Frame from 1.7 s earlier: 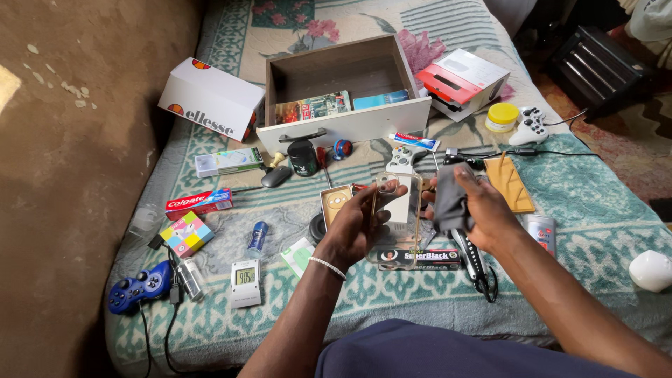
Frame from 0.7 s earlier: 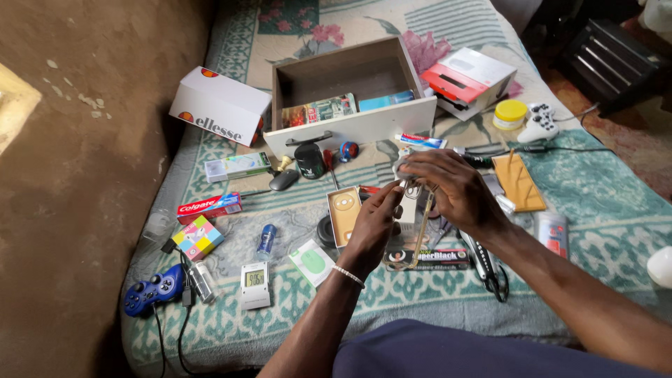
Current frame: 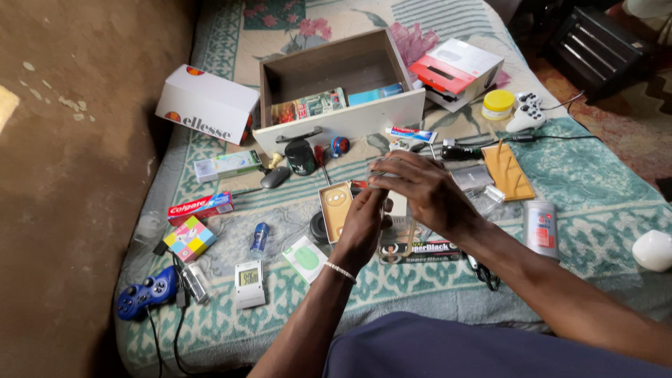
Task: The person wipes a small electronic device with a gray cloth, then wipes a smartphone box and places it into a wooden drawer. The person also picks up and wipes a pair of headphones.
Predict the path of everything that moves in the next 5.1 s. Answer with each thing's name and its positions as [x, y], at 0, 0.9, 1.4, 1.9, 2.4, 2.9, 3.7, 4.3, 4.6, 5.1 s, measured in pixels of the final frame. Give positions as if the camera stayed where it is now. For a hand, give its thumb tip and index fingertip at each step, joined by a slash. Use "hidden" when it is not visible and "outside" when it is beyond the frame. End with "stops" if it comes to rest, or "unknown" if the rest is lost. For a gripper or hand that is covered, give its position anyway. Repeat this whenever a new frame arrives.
gray cloth: [378, 171] [363, 180] [398, 186] [389, 190] [385, 209] [389, 219] [387, 222] [388, 213] [402, 224] [411, 231]
clear phone case: [398, 224] [387, 226] [384, 218] [370, 213] [359, 215] [356, 218] [358, 222] [356, 212] [360, 211] [368, 213]
phone box base with tan interior: [336, 210] [336, 210] [336, 210] [336, 210] [336, 210] [349, 221] [350, 222] [348, 212] [351, 211] [363, 218]
left hand: [382, 183]/[392, 190] [366, 193]/[379, 191] [349, 201]/[362, 186] [344, 200]/[361, 194] [342, 211]/[345, 201] [335, 210]/[332, 206] [340, 220]/[337, 220] [335, 216]/[338, 212] [339, 214]/[343, 206] [345, 212]/[351, 210]
right hand: [415, 188]/[378, 180] [392, 193]/[363, 192] [397, 179]/[393, 167] [382, 189]/[383, 177] [373, 212]/[376, 208] [384, 216]/[392, 209] [386, 213]/[389, 212] [388, 206]/[386, 202] [399, 213]/[395, 205] [409, 224]/[407, 212]

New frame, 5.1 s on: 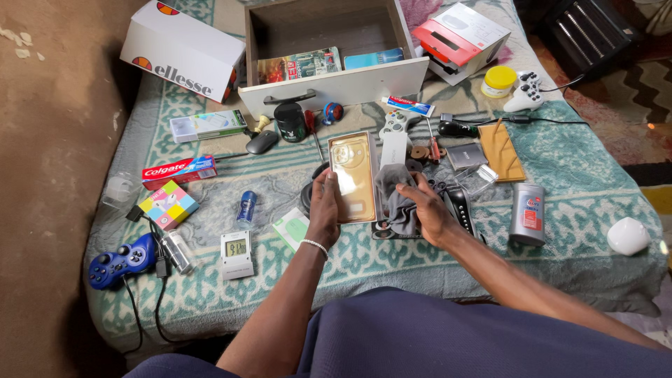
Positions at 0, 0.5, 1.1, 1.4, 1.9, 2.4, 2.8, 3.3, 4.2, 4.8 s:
gray cloth: [398, 196] [405, 197] [412, 183] [415, 186] [411, 195] [404, 197] [409, 188] [368, 183] [450, 194] [480, 215]
clear phone case: [353, 177] [362, 188] [371, 179] [373, 180] [367, 187] [362, 194] [369, 181] [370, 188] [412, 187] [458, 184]
phone box base with tan interior: [354, 180] [367, 194] [378, 188] [379, 190] [371, 196] [367, 202] [376, 195] [377, 198] [425, 192] [473, 184]
left hand: [330, 175]/[335, 173] [334, 182]/[342, 183] [365, 223]/[345, 177] [369, 224]/[349, 177] [338, 176]/[346, 177] [338, 164]/[350, 174] [345, 176]/[360, 181] [342, 177]/[354, 179] [388, 178]/[394, 180] [407, 177]/[380, 166]
right hand: [398, 189]/[395, 177] [409, 186]/[404, 172] [411, 174]/[407, 163] [413, 176]/[409, 163] [407, 186]/[406, 179] [400, 195]/[401, 185] [409, 182]/[407, 174] [375, 188]/[363, 186] [431, 184]/[452, 181] [478, 183]/[477, 181]

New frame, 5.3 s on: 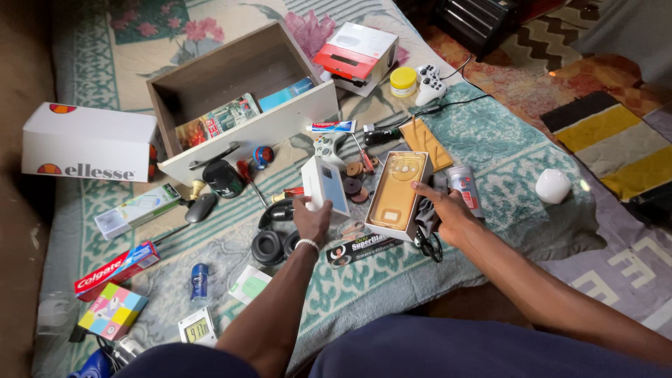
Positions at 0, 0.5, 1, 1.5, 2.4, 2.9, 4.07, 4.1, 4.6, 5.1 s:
gray cloth: [430, 202] [409, 186] [388, 182] [381, 197] [363, 217] [357, 221] [385, 164] [386, 166] [370, 152] [341, 171]
clear phone case: [398, 190] [376, 175] hidden hidden hidden hidden hidden hidden hidden hidden
phone box base with tan interior: [398, 195] [377, 180] [372, 188] hidden hidden hidden hidden hidden hidden hidden
white Honor phone box lid: [327, 187] [324, 174] [328, 183] [323, 190] [312, 208] [310, 210] [329, 230] [328, 230] [313, 231] [282, 244]
left hand: [329, 201]/[308, 198] [291, 203]/[312, 200] [298, 200]/[317, 195] [301, 203]/[315, 198] [293, 210]/[302, 210] [284, 212]/[290, 212] [340, 264]/[291, 211] [344, 268]/[295, 209] [324, 255]/[286, 211] [325, 238]/[282, 197]
right hand: [416, 187]/[419, 185] [396, 170]/[394, 167] [376, 172]/[383, 168] [374, 182]/[374, 171] [354, 181]/[349, 182] [344, 195]/[348, 191] [383, 167]/[376, 162] [383, 167]/[375, 161] [379, 163]/[375, 149] [341, 180]/[331, 170]

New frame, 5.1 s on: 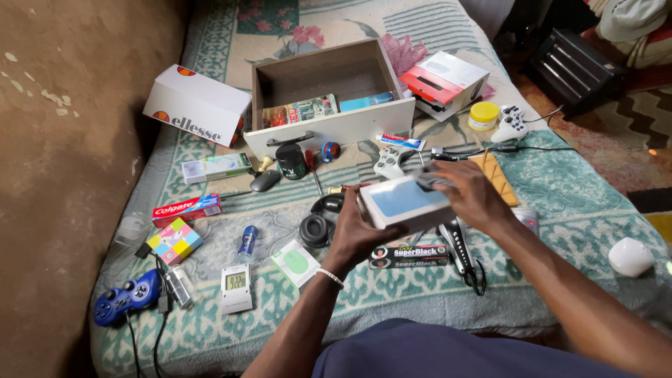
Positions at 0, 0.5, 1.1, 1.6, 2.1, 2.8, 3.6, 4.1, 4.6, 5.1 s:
gray cloth: [430, 180] [448, 175] [402, 196] [395, 196] [481, 170] [475, 180] [391, 197] [382, 207] [399, 190] [414, 190]
white Honor phone box lid: [407, 203] [413, 203] [410, 201] [428, 200] [432, 195] [423, 201] [418, 194] [421, 192] [412, 206] [387, 200]
left hand: [405, 232]/[373, 187] [411, 230]/[376, 186] [406, 227]/[374, 185] [421, 232]/[397, 189] [425, 227]/[391, 182] [417, 236]/[382, 191] [410, 227]/[378, 189] [407, 226]/[379, 189] [412, 233]/[377, 188] [387, 218]/[349, 182]
right hand: [429, 187]/[421, 176] [444, 185]/[439, 161] [420, 215]/[400, 203] [418, 206]/[395, 189] [483, 175]/[479, 162] [473, 185]/[473, 176] [422, 213]/[392, 199] [411, 211]/[383, 201] [421, 199]/[391, 182] [421, 198]/[402, 181]

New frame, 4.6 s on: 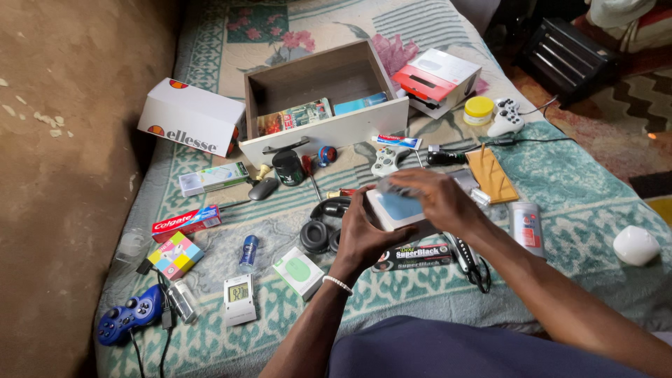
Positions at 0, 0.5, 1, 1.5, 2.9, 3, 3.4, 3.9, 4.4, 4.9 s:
gray cloth: [397, 188] [412, 187] [370, 205] [403, 176] [401, 175] [361, 194] [433, 158] [443, 154] [450, 150] [451, 149]
white Honor phone box lid: [412, 204] [385, 199] [390, 196] [382, 196] [385, 205] [386, 200] [377, 189] [387, 182] [394, 178] [388, 176]
left hand: [413, 231]/[375, 188] [387, 217]/[346, 183] [383, 219]/[348, 186] [380, 218]/[342, 184] [388, 232]/[349, 194] [386, 227]/[348, 190] [369, 228]/[330, 185] [376, 233]/[330, 178] [393, 241]/[356, 186] [375, 216]/[347, 182]
right hand: [420, 196]/[388, 180] [420, 194]/[400, 179] [397, 207]/[371, 198] [411, 183]/[388, 173] [408, 179]/[393, 165] [376, 200]/[355, 188] [442, 176]/[425, 153] [429, 155]/[426, 146] [427, 149]/[438, 142] [445, 144]/[445, 140]

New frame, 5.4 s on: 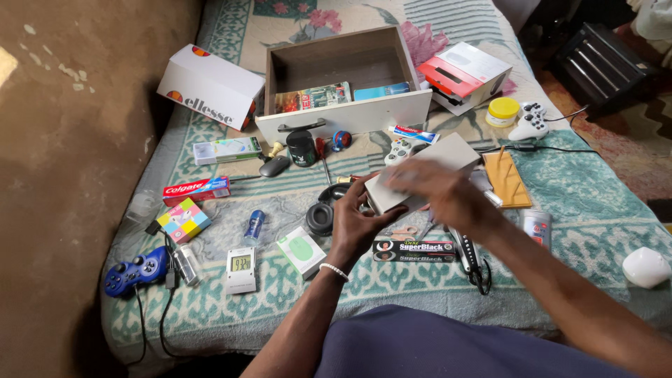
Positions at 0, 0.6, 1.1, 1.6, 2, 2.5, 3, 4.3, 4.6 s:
gray cloth: [394, 181] [445, 137] [435, 134] [445, 131] [471, 183] [460, 189] [434, 164] [386, 177] [411, 166]
white Honor phone box lid: [422, 173] [405, 174] [405, 175] [401, 180] [406, 180] [413, 173] [402, 185] [383, 192] [380, 185]
left hand: [402, 212]/[379, 173] [392, 209]/[366, 173] [394, 206]/[369, 171] [384, 210]/[362, 177] [379, 217]/[362, 180] [384, 218]/[369, 186] [410, 219]/[387, 162] [396, 213]/[375, 174] [386, 210]/[363, 167]
right hand: [432, 189]/[392, 182] [468, 154]/[434, 136] [458, 151]/[426, 136] [458, 144]/[447, 126] [489, 146]/[451, 148] [452, 175]/[446, 143] [410, 202]/[424, 146] [414, 200]/[383, 189] [426, 186]/[416, 163]

